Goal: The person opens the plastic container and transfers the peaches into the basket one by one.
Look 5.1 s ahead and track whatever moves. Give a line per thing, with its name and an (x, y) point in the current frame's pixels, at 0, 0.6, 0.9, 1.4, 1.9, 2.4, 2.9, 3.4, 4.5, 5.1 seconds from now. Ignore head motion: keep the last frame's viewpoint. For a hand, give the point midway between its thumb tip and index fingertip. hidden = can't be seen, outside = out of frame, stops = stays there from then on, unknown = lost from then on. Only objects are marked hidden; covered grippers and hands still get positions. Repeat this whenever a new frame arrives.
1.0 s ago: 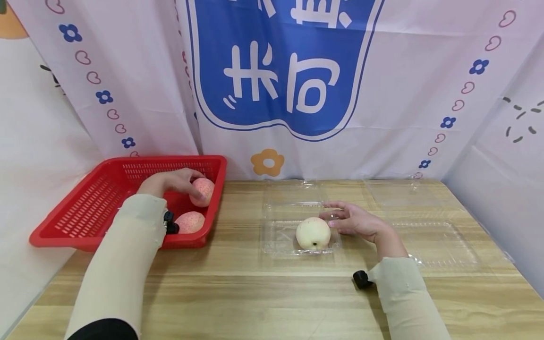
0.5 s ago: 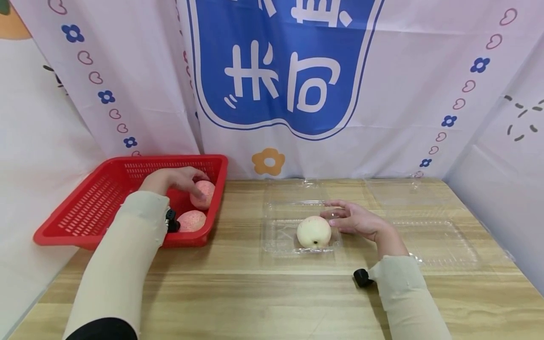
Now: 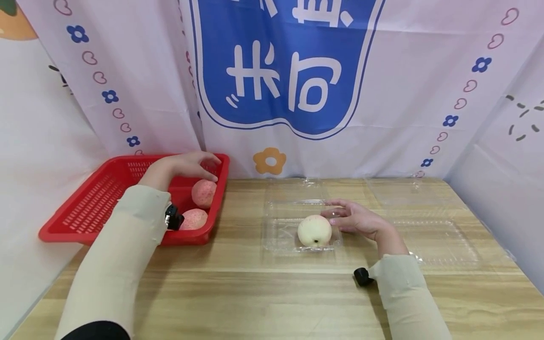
pale yellow peach: (314, 231) (314, 231) (314, 231) (314, 231) (314, 231) (315, 231) (315, 231) (311, 231) (280, 215) (246, 207)
left hand: (212, 173) (233, 170) (259, 186) (289, 208) (307, 219) (313, 226) (313, 229) (306, 229) (278, 215) (242, 208)

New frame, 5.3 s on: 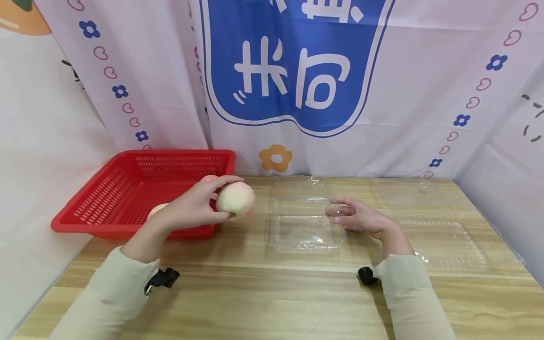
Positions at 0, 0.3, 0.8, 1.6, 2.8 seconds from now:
pale yellow peach: (235, 200) (216, 195) (188, 189) (152, 185) (159, 192)
left hand: (232, 200) (214, 194) (186, 187) (147, 180) (156, 190)

